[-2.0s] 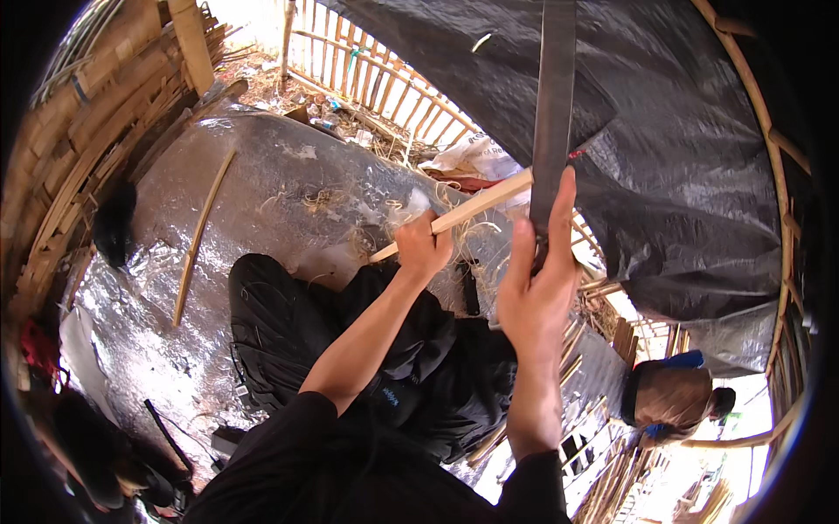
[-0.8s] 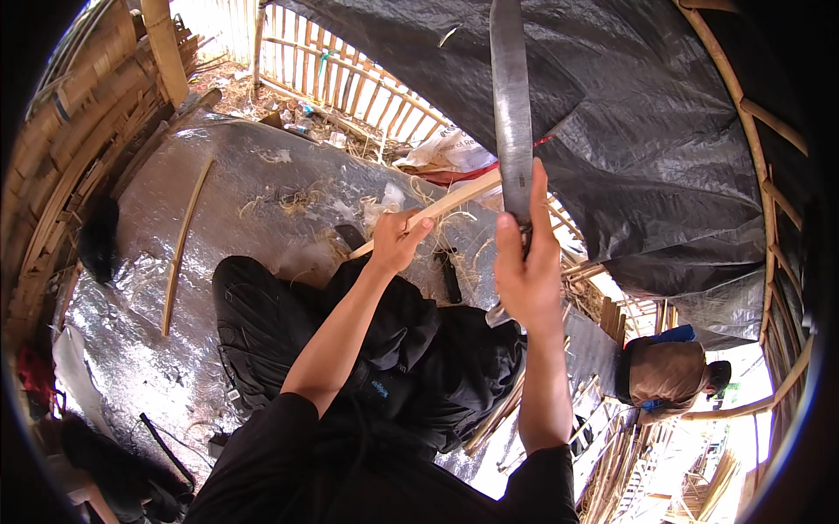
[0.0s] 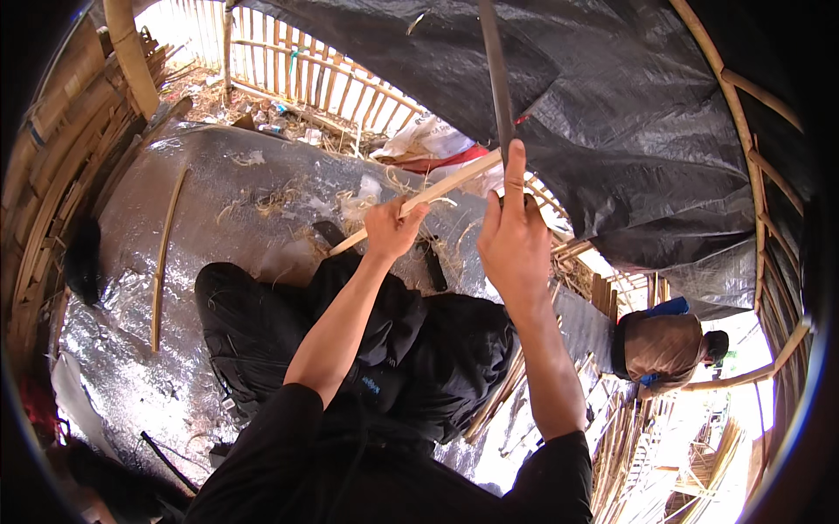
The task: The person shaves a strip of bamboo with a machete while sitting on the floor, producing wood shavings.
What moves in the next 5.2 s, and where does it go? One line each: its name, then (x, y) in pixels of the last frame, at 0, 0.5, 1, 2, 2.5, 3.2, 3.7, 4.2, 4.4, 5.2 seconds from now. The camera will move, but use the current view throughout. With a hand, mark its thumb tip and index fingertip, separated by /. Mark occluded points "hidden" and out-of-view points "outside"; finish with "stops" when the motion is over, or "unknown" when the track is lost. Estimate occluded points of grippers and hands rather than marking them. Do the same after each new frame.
machete: (503, 111) (490, 106) (472, 134) (468, 154) (473, 134) (482, 164) (491, 163) (475, 164) (539, 167) (411, 145)
pale bamboo strip: (413, 204) (407, 192) (392, 179) (382, 175) (391, 184) (392, 206) (382, 218) (389, 222) (394, 222) (388, 206)
left hand: (431, 201)/(414, 211) (421, 194)/(406, 205) (401, 186)/(389, 202) (389, 181)/(378, 203) (400, 190)/(388, 202) (401, 211)/(388, 219) (386, 228)/(376, 236) (394, 230)/(380, 237) (401, 228)/(386, 234) (391, 217)/(377, 226)
right hand: (498, 199)/(530, 148) (478, 178)/(512, 129) (455, 170)/(493, 115) (431, 175)/(457, 118) (452, 180)/(498, 134) (485, 221)/(501, 159) (485, 215)/(484, 210) (470, 226)/(481, 210) (508, 218)/(519, 209) (418, 224)/(435, 215)

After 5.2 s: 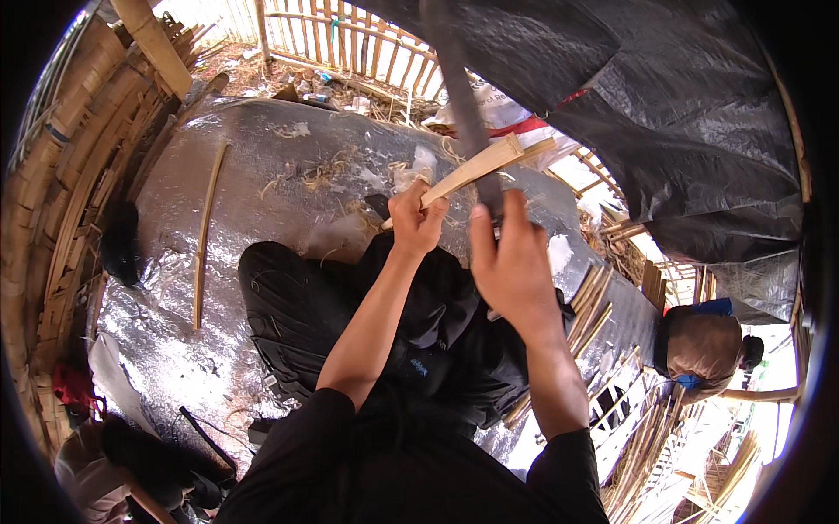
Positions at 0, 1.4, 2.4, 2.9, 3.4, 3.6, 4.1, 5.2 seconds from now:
machete: (469, 124) (507, 87) (630, 116) (570, 124) (558, 119) (574, 131) (548, 131) (489, 153)
pale bamboo strip: (443, 187) (427, 142) (375, 135) (400, 148) (491, 163) (476, 158) (451, 202) (465, 249)
left hand: (447, 201)/(431, 208) (408, 161)/(427, 191) (357, 127)/(395, 151) (379, 144)/(394, 129) (487, 137)/(504, 151) (476, 147)/(486, 160) (442, 191)/(444, 225) (484, 257)/(470, 254)
right hand: (478, 214)/(497, 203) (460, 155)/(477, 149) (555, 133)/(577, 145) (516, 162)/(528, 174) (518, 166)/(518, 169) (533, 172)/(531, 176) (546, 225)/(529, 243) (534, 273)/(543, 258)

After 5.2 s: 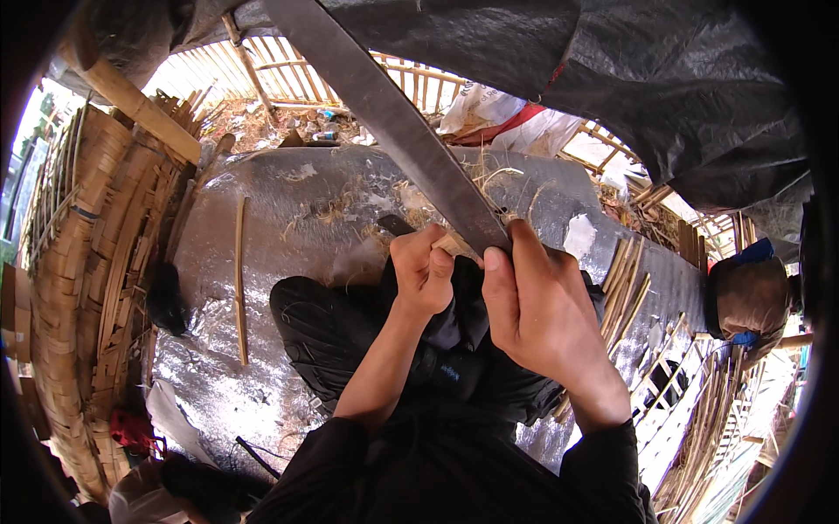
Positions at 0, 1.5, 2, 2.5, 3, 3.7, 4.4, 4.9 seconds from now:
machete: (419, 157) (480, 161) (489, 170) (386, 109) (373, 102) (448, 87) (452, 75) (447, 71)
pale bamboo strip: (439, 249) (459, 243) (472, 247) (416, 204) (401, 225) (426, 207) stops
left hand: (450, 253)/(453, 253) (482, 235)/(468, 245) (493, 240)/(482, 248) (431, 192)/(437, 184) (372, 212)/(426, 218) (412, 188)/(454, 211) stops
right hand: (491, 258)/(504, 240) (524, 243)/(545, 246) (542, 250)/(562, 253) (450, 184)/(463, 179) (452, 204)/(451, 201) (475, 179)/(468, 200) (473, 184)/(465, 201) (468, 188)/(465, 198)

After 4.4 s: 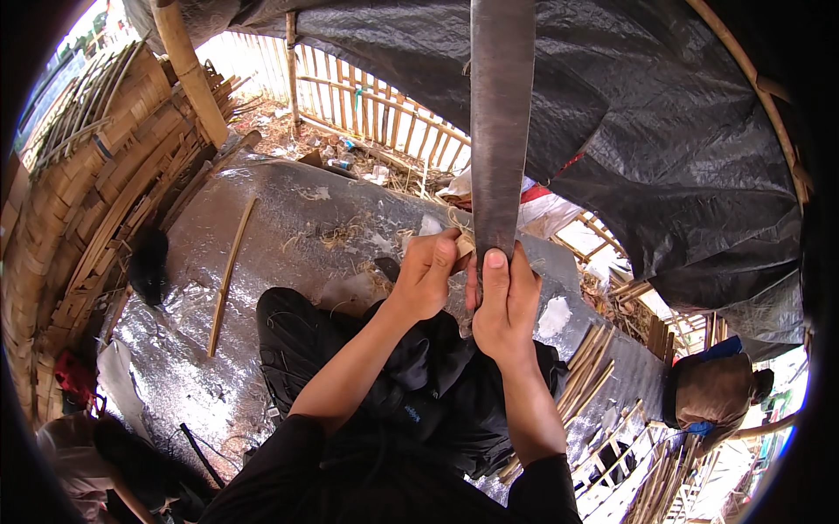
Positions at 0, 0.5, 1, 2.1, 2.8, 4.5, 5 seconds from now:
machete: (499, 157) (496, 152) (472, 160) (486, 156) (512, 174) (437, 207) (410, 229)
pale bamboo strip: (443, 257) (442, 256) (439, 273) (437, 266) (451, 269) (435, 258) (422, 247)
left hand: (445, 239)/(464, 265) (445, 241)/(464, 262) (480, 242)/(496, 251) (483, 229)/(480, 251) (522, 235)/(500, 239) (459, 157)/(477, 147) (444, 154)/(435, 180)
right hand: (493, 250)/(479, 262) (487, 253)/(479, 260) (501, 255)/(517, 245) (502, 238)/(519, 236) (529, 240)/(539, 239) (470, 258)/(496, 264) (435, 267)/(457, 271)

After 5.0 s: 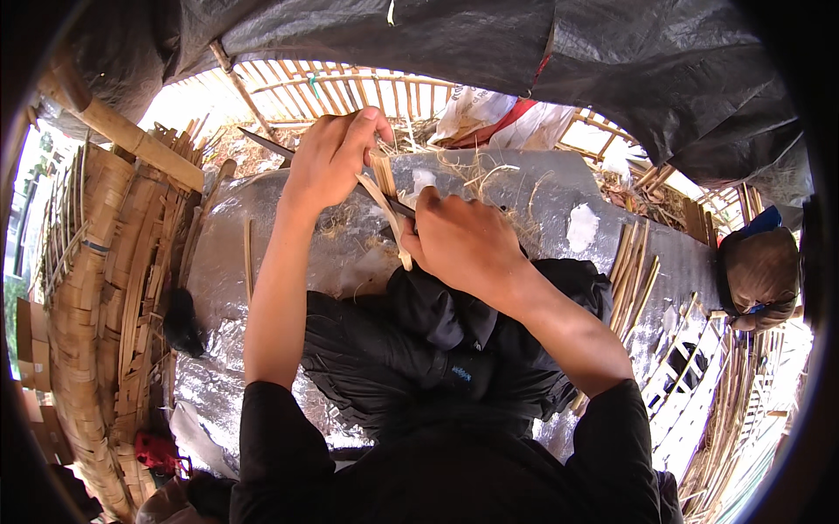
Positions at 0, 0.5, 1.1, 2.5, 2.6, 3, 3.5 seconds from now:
machete: (374, 194) (389, 223) (378, 237) (413, 244) (414, 234) (398, 216) (392, 203)
pale bamboo strip: (392, 207) (388, 199) (375, 206) (426, 217) (437, 212) (407, 192) (397, 185)
left hand: (370, 105)/(382, 134) (375, 158)/(384, 166) (287, 183)/(354, 173) (392, 177)/(407, 190) (398, 158)/(414, 181) (350, 188)/(412, 138) (361, 173)/(363, 143)
right hand: (414, 222)/(441, 216) (421, 248)/(438, 242) (401, 257)/(416, 248) (431, 261)/(444, 252) (434, 251)/(443, 241) (425, 238)/(432, 231) (417, 237)/(439, 228)

